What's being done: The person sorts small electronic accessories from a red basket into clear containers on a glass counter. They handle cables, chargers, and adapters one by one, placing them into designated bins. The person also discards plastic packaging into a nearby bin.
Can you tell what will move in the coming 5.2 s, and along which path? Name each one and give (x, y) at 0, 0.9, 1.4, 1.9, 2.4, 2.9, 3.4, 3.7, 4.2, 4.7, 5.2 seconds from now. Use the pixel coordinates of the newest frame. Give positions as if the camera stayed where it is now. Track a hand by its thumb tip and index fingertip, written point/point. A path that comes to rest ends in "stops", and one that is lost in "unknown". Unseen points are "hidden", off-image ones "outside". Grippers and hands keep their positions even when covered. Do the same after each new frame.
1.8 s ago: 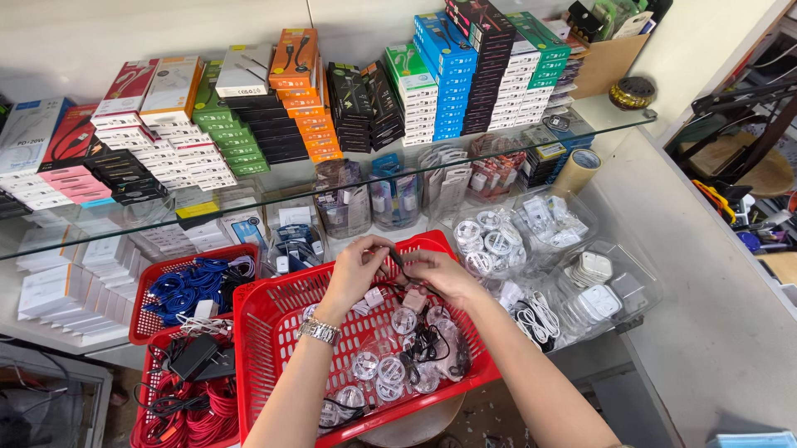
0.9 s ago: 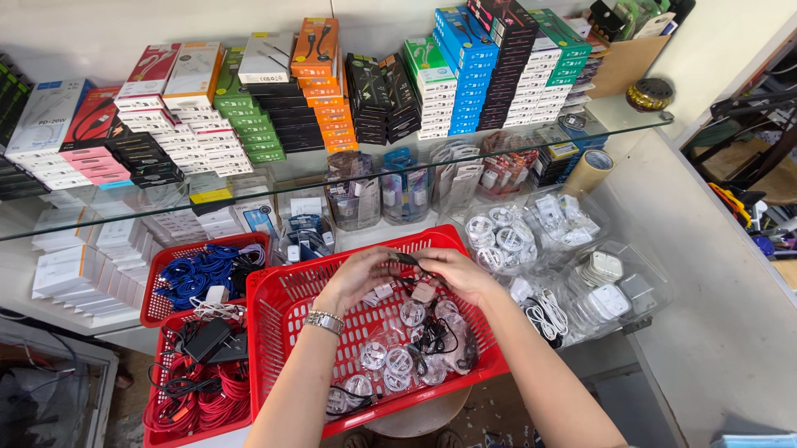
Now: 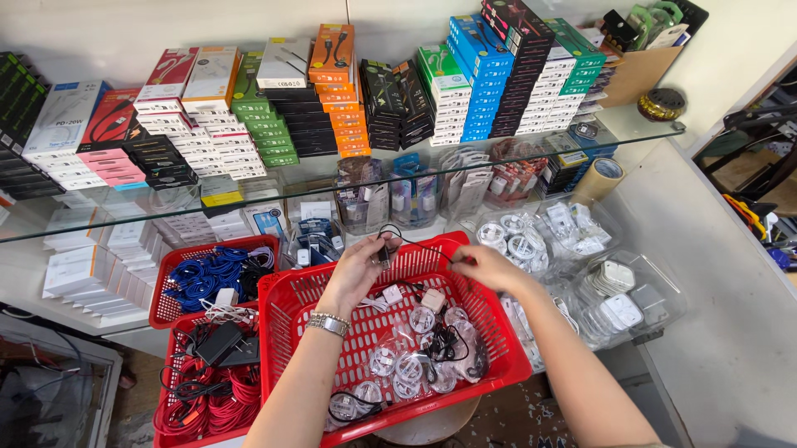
black USB cable: (396, 241) (426, 255) (419, 254) (403, 243) (400, 248) (410, 251) (415, 260) (422, 257) (513, 260) (559, 307) (564, 307)
left hand: (377, 240)/(388, 236) (416, 268)/(415, 263) (403, 256)/(404, 255) (400, 248)/(395, 248) (399, 250)/(396, 244) (408, 261)/(405, 253) (423, 283)/(417, 269) (417, 273)/(410, 267) (505, 265)/(501, 256) (548, 310)/(549, 307) (436, 278)/(443, 274)
right hand: (454, 269)/(454, 264) (431, 261)/(432, 259) (444, 276)/(435, 255) (409, 289)/(405, 282) (421, 267)/(415, 258) (425, 261)/(423, 259) (416, 250)/(411, 247) (431, 223)/(429, 227) (519, 267)/(515, 259) (569, 315)/(568, 314) (474, 268)/(475, 264)

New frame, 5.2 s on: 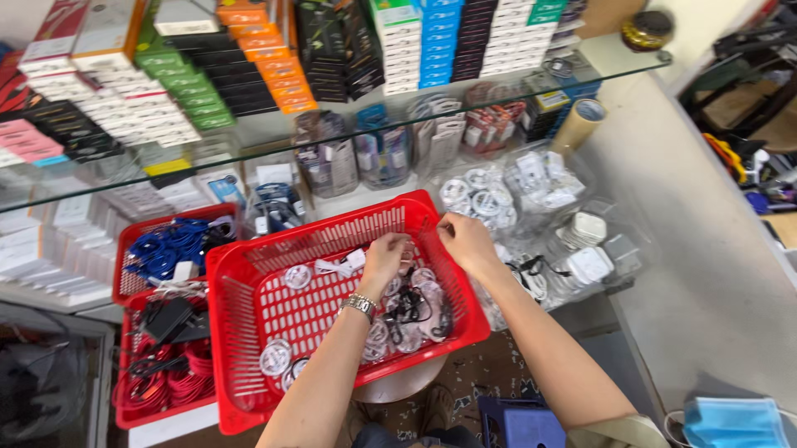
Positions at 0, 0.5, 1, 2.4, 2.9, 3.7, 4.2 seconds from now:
white square charger: (405, 260) (405, 260) (405, 260) (405, 260) (405, 260) (369, 246) (381, 232)
coiled white cable: (296, 276) (296, 276) (297, 275) (467, 184) hidden hidden hidden
coiled white cable: (423, 277) (397, 269) (371, 261) (509, 183) hidden hidden hidden
left hand: (404, 242)/(411, 237) (341, 277)/(347, 275) (307, 294)/(303, 282) (482, 211)/(473, 203) (401, 216)/(401, 217) (365, 255)/(365, 243) (374, 248)/(373, 228)
right hand: (440, 230)/(442, 226) (393, 281)/(384, 263) (375, 260)/(382, 250) (513, 207)/(513, 194) (422, 232)/(422, 223) (368, 266)/(376, 234) (373, 236)/(383, 219)

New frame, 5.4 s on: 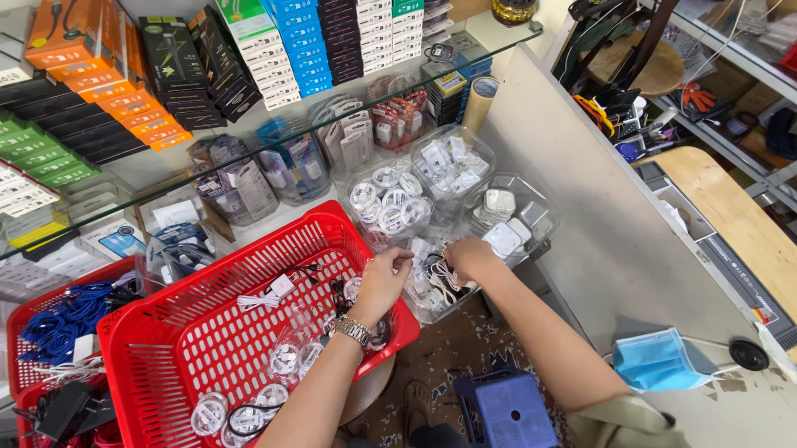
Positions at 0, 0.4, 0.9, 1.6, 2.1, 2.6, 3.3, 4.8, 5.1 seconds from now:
bundled black cable: (340, 299) (334, 306) (327, 315) (295, 289) (280, 265) (274, 264) (265, 262) (346, 255) (364, 259)
short black cable: hidden hidden hidden hidden (277, 312) (277, 312) (277, 312) (277, 312) (299, 293)
left hand: (408, 261)/(409, 255) (377, 255)/(378, 249) (289, 286)/(293, 281) (282, 301)/(288, 291) (258, 282)/(265, 264) (240, 262)/(244, 247) (227, 260)/(231, 250) (319, 294)/(326, 283) (328, 313)/(330, 297)
right hand: (463, 284)/(456, 265) (440, 250)/(442, 251) (319, 290)/(318, 281) (310, 291)/(311, 281) (289, 254)/(288, 261) (302, 245)/(301, 252) (272, 264)/(269, 260) (345, 254)/(343, 251) (360, 262)/(359, 256)

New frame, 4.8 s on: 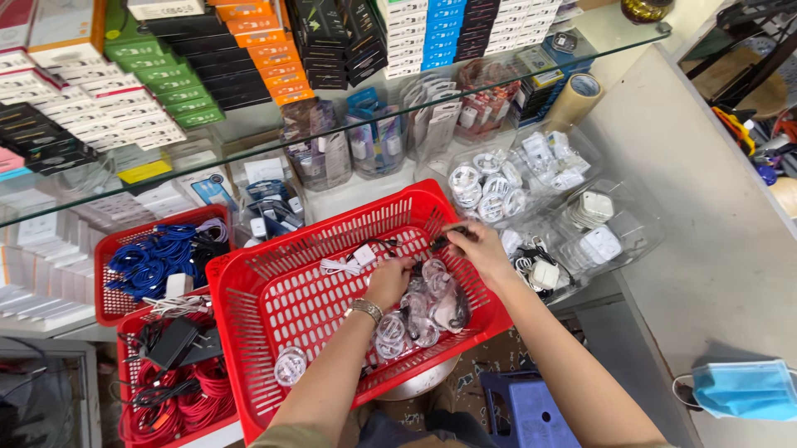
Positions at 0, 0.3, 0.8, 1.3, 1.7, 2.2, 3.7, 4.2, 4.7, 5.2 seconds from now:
bundled black cable: (452, 235) (471, 242) (439, 246) (437, 236) (533, 226) (528, 242) (536, 253) stops
short black cable: (415, 268) (415, 264) (395, 263) (434, 242) (570, 232) (551, 245) hidden hidden hidden hidden
thin looped black cable: (385, 244) (385, 244) (385, 244) (385, 244) (385, 244) (385, 244) (396, 203) (482, 212) (537, 238) (523, 240)
left hand: (408, 270)/(413, 260) (406, 289)/(409, 274) (399, 260)/(397, 255) (416, 251)/(423, 233) (525, 251)/(495, 205) (512, 242)/(508, 227) (384, 215)/(385, 199) (481, 213)/(479, 204) (534, 228)/(528, 220) (465, 215)/(471, 213)
right hand: (451, 234)/(447, 231) (468, 244)/(463, 238) (439, 247)/(434, 242) (427, 243)/(425, 234) (521, 236)/(526, 226) (539, 238)/(539, 225) (406, 236)/(406, 227) (499, 236)/(498, 194) (556, 252)/(557, 239) (534, 248)/(535, 239)

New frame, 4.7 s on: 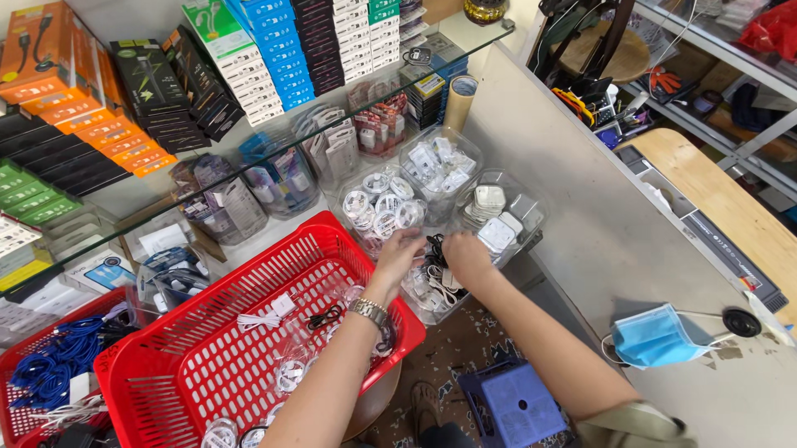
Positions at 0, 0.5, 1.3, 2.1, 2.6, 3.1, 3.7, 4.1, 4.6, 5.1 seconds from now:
thin looped black cable: (437, 245) (426, 250) (421, 250) (421, 250) hidden hidden hidden hidden hidden hidden
white earphone case: hidden hidden (369, 339) (273, 297) (313, 280) (445, 212) (470, 214) (462, 226) (473, 220) (473, 220)
clear plastic wrapper: hidden hidden (368, 330) (269, 326) (294, 304) (414, 234) (455, 230) (446, 228) stops
left hand: (422, 240)/(419, 231) (354, 243)/(363, 239) (289, 310)/(300, 305) (272, 307)/(282, 293) (300, 286)/(303, 284) (401, 211)/(409, 214) (447, 216)/(453, 222) (435, 215)/(441, 220) stops
right hand: (454, 256)/(452, 243) (436, 255)/(436, 246) (378, 345)/(360, 329) (299, 287)/(295, 273) (326, 268)/(316, 253) (461, 207)/(448, 200) (470, 212)/(465, 198) (463, 222)/(463, 221) (490, 225)/(494, 215) (483, 238)/(475, 227)

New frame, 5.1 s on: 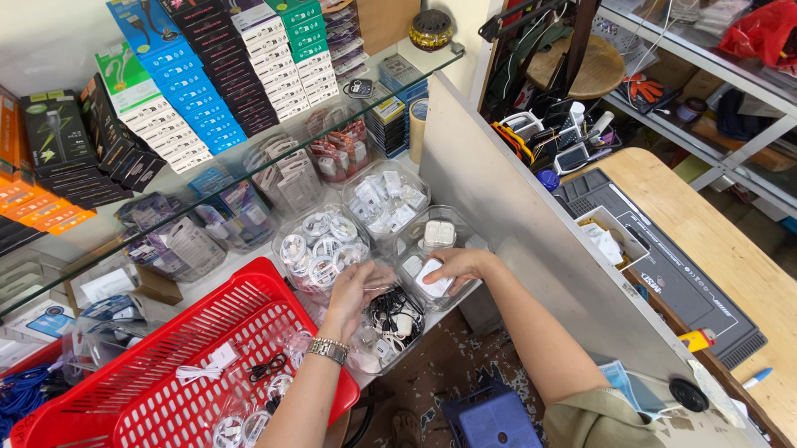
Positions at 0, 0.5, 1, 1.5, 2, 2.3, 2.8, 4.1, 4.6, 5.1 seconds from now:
clear plastic wrapper: (379, 277) (385, 279) (386, 275) (387, 272) (372, 277) (367, 278) (365, 282) (384, 271) (366, 273) (355, 272)
stack of white earphone cases: (433, 277) (437, 276) (438, 268) (444, 248) (384, 234) (381, 233) (379, 236) (415, 229) (413, 259) (416, 270)
left hand: (369, 263)/(380, 267) (376, 266)/(381, 266) (388, 259)/(393, 272) (396, 244)/(400, 264) (369, 239)/(377, 247) (367, 238)/(376, 247) (366, 240)/(375, 248) (396, 236)/(387, 235) (361, 249)/(369, 253) (347, 249)/(357, 252)
right hand: (426, 282)/(424, 267) (428, 280)/(426, 267) (429, 270)/(430, 258) (437, 247)/(429, 241) (413, 232)/(416, 257) (405, 266)/(417, 272) (417, 273)/(419, 273) (419, 231)/(412, 225) (410, 261)/(411, 262) (421, 270)/(431, 262)

